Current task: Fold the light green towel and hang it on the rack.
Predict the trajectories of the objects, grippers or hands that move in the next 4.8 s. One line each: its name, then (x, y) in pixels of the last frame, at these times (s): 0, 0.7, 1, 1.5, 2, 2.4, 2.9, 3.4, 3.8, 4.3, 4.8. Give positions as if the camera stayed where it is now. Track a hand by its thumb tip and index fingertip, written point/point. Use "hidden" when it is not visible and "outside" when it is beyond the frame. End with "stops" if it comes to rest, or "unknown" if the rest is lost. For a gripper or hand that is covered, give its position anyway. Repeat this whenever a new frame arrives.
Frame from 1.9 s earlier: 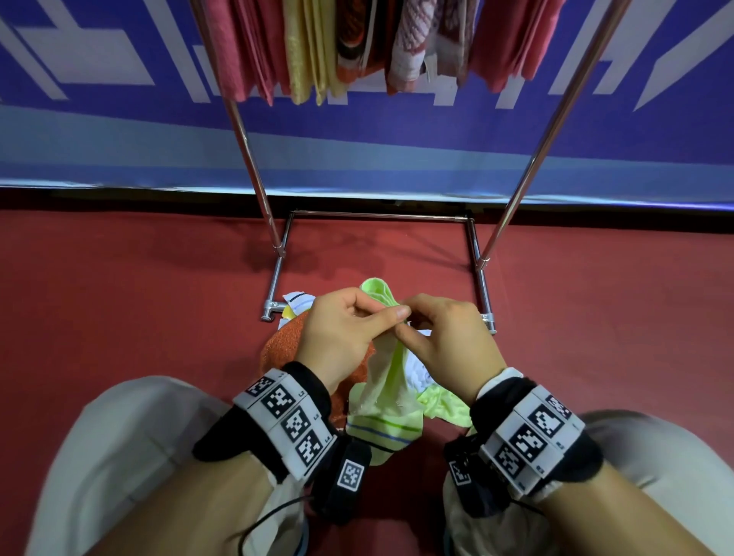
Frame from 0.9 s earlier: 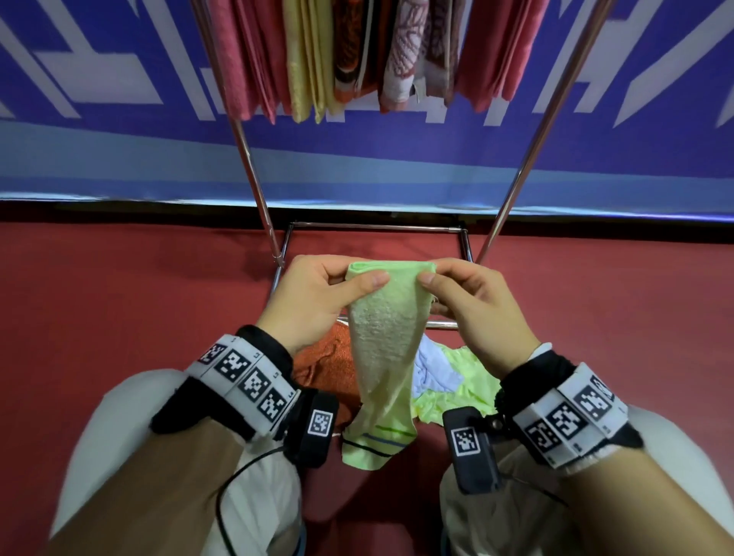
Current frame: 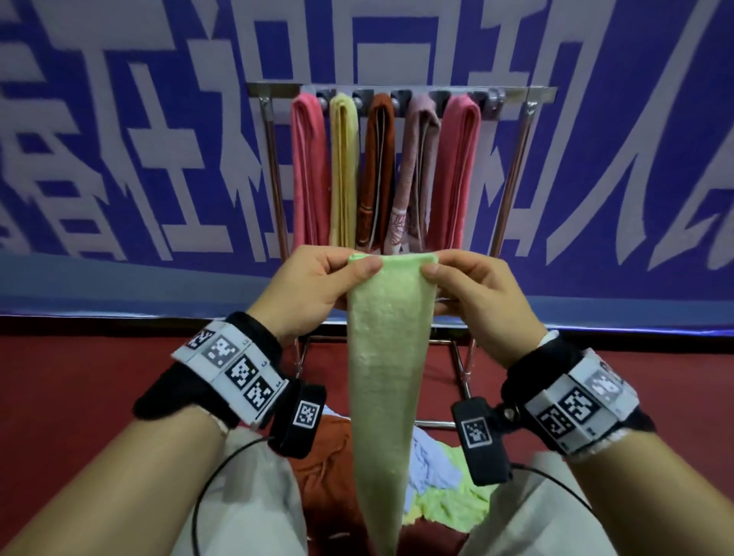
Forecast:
light green striped towel: (387, 384) (390, 393) (389, 389) (400, 386) (386, 390) (389, 386) (404, 377) (402, 386) (396, 379) (386, 382) (394, 376)
left hand: (375, 258)/(387, 265) (386, 332)/(394, 336) (386, 333)/(391, 342) (409, 397)/(407, 388) (385, 351)/(393, 356) (384, 335)/(398, 353) (413, 382)/(410, 384) (410, 392)/(407, 388) (391, 354)/(401, 355) (389, 349)/(397, 354) (389, 353)/(391, 355)
right hand: (426, 265)/(412, 272) (404, 333)/(397, 333) (397, 373)/(392, 384) (411, 350)/(400, 363) (393, 372)/(378, 392) (397, 360)/(386, 379) (423, 344)/(401, 351) (423, 350)/(408, 353) (423, 337)/(396, 356) (399, 368)/(389, 384) (415, 343)/(397, 359)

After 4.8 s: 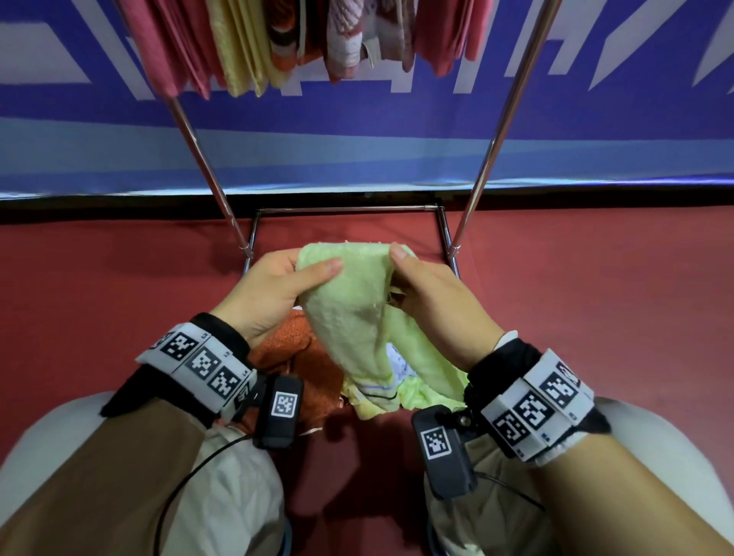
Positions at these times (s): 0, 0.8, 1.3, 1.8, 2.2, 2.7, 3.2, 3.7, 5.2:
light green striped towel: (353, 304) (339, 323) (354, 292) (343, 319) (361, 307) (353, 312) (370, 318) (374, 305) (544, 114)
left hand: (344, 265)/(349, 263) (335, 257)/(349, 258) (345, 259)/(344, 249) (338, 272)/(347, 262) (340, 270)/(338, 254) (357, 325)/(354, 254) (379, 348)/(378, 317) (390, 362)/(384, 334) outside
right hand: (390, 248)/(358, 274) (385, 254)/(352, 277) (388, 246)/(366, 277) (358, 276)/(332, 282) (367, 274)/(346, 276) (403, 220)/(334, 250) (449, 200)/(349, 242) (484, 88)/(341, 171) unknown

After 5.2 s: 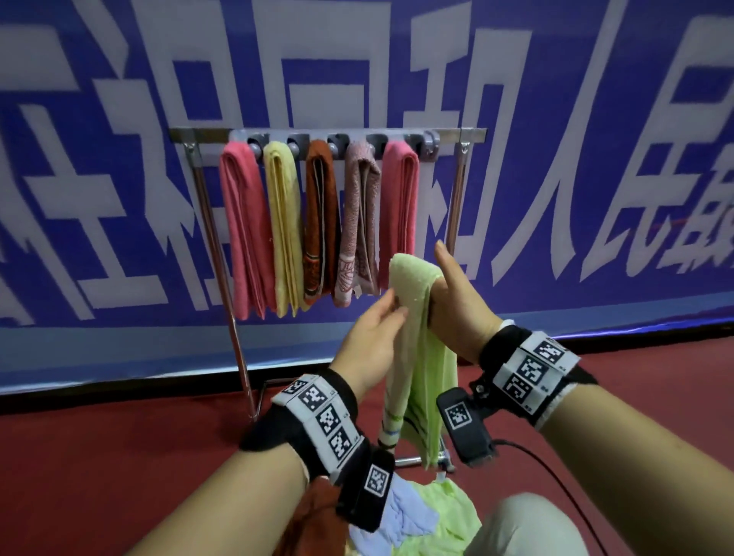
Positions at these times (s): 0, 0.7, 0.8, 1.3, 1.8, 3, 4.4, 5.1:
light green striped towel: (417, 350) (466, 206) (465, 190) (449, 161) (444, 166) (448, 173) (428, 217) (428, 217)
left hand: (400, 306)/(396, 283) (446, 143)/(452, 161) (448, 124)/(451, 147) (434, 84)/(442, 117) (428, 100)/(438, 128) (428, 148)/(448, 170) (409, 272)/(409, 288) (365, 332)/(387, 350)
right hand: (428, 247)/(388, 277) (467, 120)/(420, 164) (467, 110)/(423, 150) (443, 88)/(417, 122) (422, 116)/(411, 138) (458, 133)/(435, 143) (429, 271)/(419, 292) (398, 329)/(382, 350)

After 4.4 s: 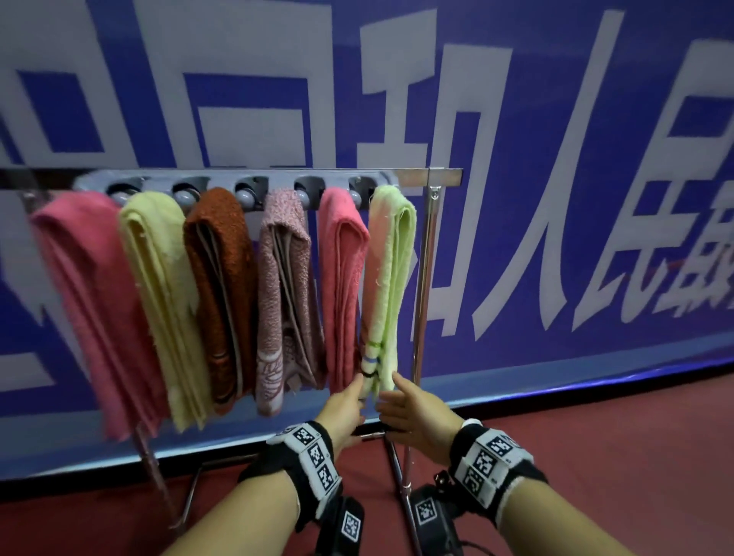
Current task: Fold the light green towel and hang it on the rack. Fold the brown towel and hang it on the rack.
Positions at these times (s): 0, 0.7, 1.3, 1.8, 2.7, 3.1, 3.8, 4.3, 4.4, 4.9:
left hand: (362, 370)/(365, 384) (284, 499)/(322, 522) outside outside outside outside outside outside outside outside
right hand: (389, 372)/(378, 395) (336, 493)/(315, 517) (361, 553)/outside outside outside outside outside (223, 550)/outside (235, 545)/outside outside

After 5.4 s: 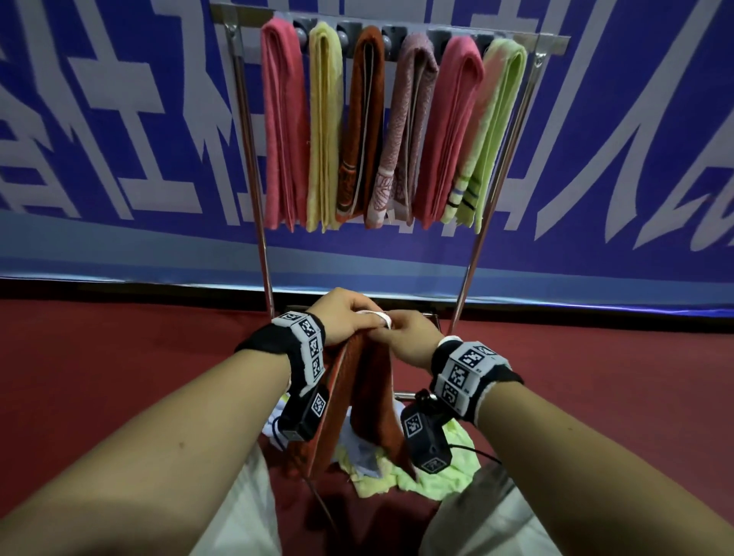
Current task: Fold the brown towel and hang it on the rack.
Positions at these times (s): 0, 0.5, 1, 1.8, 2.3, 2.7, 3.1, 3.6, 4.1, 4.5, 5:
brown towel with orange border: (361, 390) (368, 375) (377, 358) (370, 371) (360, 367) (355, 373) (365, 376) (372, 383) (376, 368) (383, 356) (379, 358)
left hand: (387, 318)/(387, 319) (353, 322)/(346, 319) (366, 318)/(358, 319) (361, 339)/(355, 343) (331, 318)/(332, 313) (334, 317)/(336, 304) (351, 316)/(353, 307) (355, 320)/(356, 312) (331, 334)/(333, 337) (339, 335)/(358, 335) (353, 332)/(340, 336)
right hand: (369, 333)/(371, 332) (379, 312)/(379, 321) (409, 287)/(402, 290) (416, 306)/(413, 316) (390, 336)/(386, 319) (373, 359)/(363, 370) (356, 367)/(392, 375) (364, 360)/(384, 368) (391, 340)/(396, 339) (407, 324)/(413, 328) (412, 325)/(411, 324)

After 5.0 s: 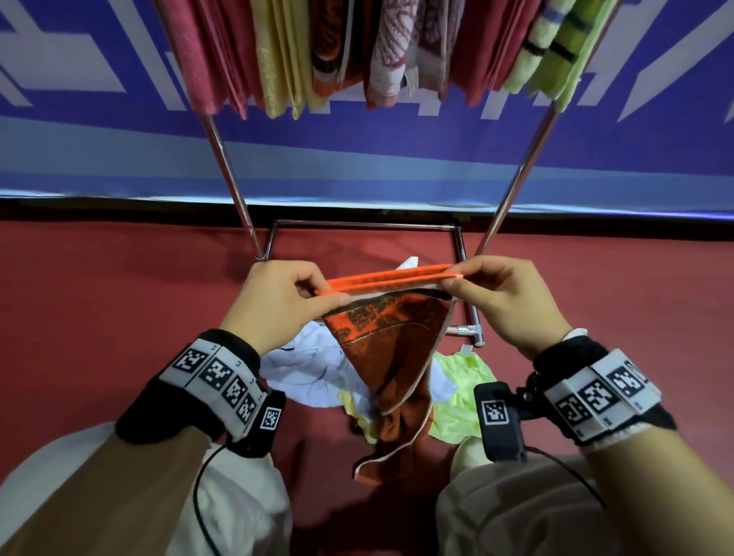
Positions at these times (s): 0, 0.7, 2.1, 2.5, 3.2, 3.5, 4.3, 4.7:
brown towel with orange border: (393, 350) (387, 340) outside (358, 508) (375, 382) (373, 389) (364, 394) (362, 394)
left hand: (350, 297)/(329, 303) (335, 269)/(332, 255) unknown
right hand: (445, 281)/(445, 280) (441, 277)/(450, 259) unknown

